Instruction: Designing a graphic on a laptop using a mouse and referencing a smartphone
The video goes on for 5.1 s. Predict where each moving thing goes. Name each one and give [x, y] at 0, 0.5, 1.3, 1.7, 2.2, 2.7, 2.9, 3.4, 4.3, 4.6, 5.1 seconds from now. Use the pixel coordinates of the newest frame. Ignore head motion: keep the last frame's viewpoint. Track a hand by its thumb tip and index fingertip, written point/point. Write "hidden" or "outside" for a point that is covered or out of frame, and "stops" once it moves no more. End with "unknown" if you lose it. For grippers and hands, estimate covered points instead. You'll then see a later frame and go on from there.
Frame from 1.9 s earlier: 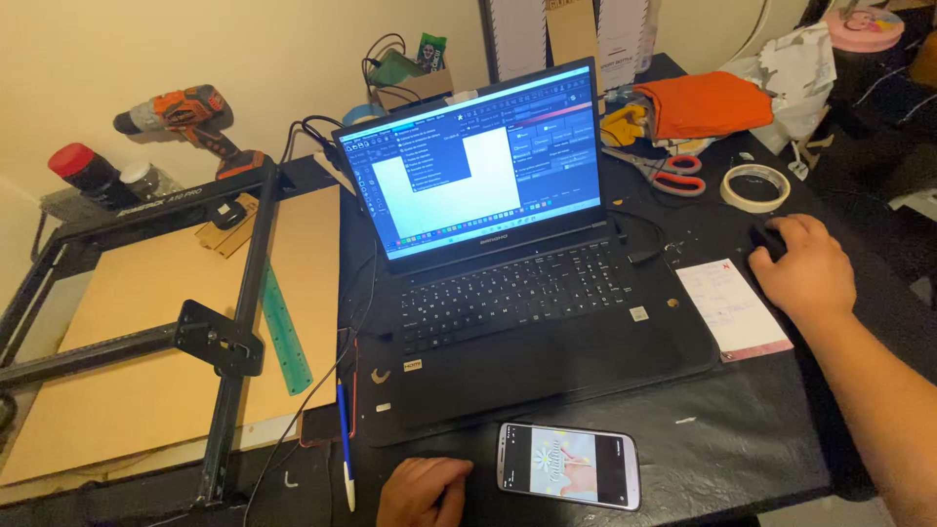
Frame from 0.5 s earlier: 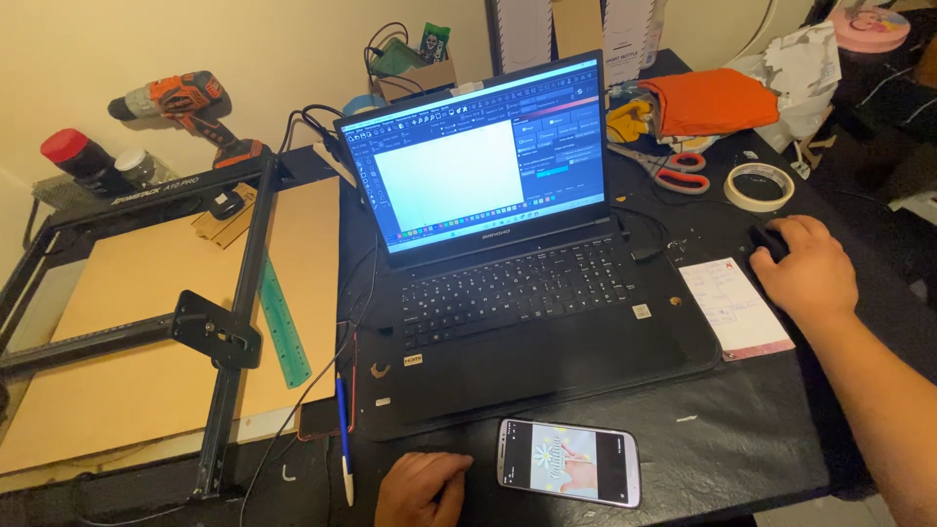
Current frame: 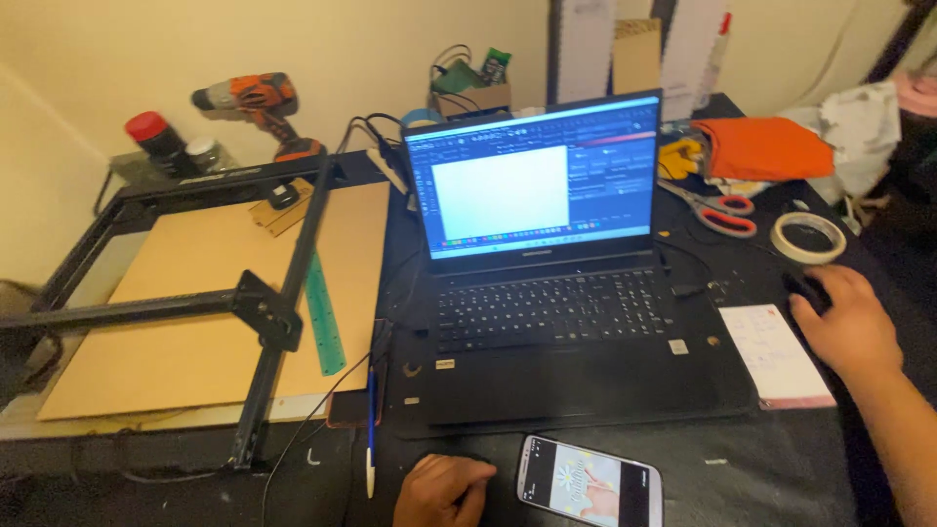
left hand: [478, 478]/[492, 471] [478, 478]/[491, 473] [476, 466]/[483, 449] [465, 354]/[458, 328] [450, 356]/[453, 338] stops
right hand: [796, 300]/[807, 269] [797, 299]/[808, 274] [802, 302]/[814, 277] [801, 304]/[810, 276] [803, 303]/[814, 277] [804, 302]/[810, 278] [804, 302]/[812, 278] [803, 302]/[819, 275] [806, 302]/[829, 278] [807, 305]/[818, 276] [807, 305]/[815, 274]

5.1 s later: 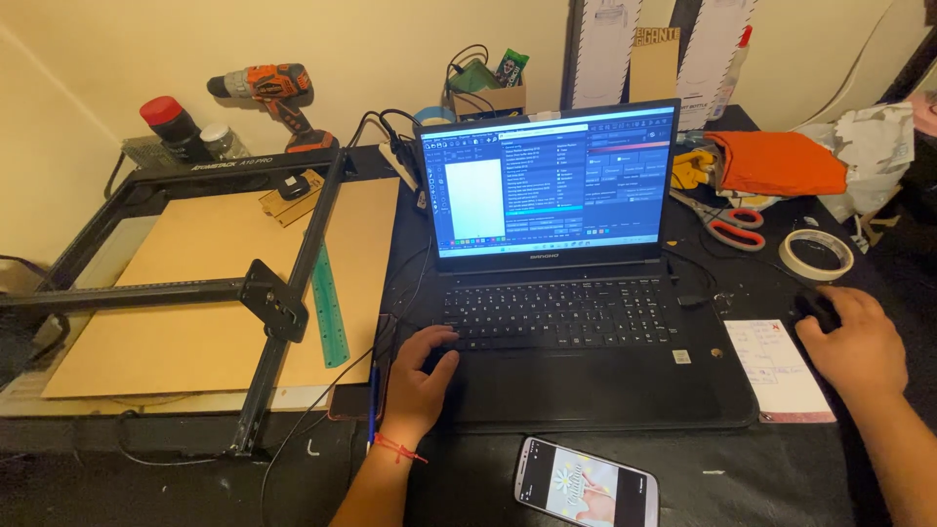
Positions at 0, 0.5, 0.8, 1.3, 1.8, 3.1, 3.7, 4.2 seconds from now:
left hand: [451, 354]/[456, 339] [450, 354]/[456, 339] [450, 354]/[456, 340] [450, 354]/[455, 339] [449, 354]/[455, 339] [448, 353]/[454, 339] [465, 359]/[467, 339] [643, 341]/[632, 306]

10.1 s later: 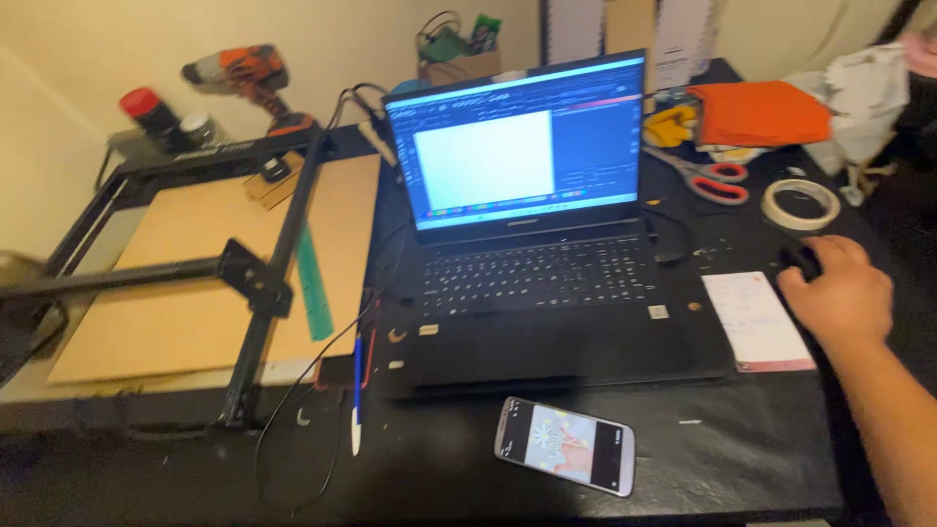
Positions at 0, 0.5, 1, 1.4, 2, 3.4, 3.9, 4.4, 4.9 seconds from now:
right hand: [794, 271]/[808, 244] [795, 267]/[810, 244] [799, 264]/[811, 249] [800, 269]/[810, 245] [805, 274]/[814, 253] [808, 271]/[821, 249] [804, 270]/[822, 240] [808, 270]/[831, 246] [804, 270]/[830, 245]

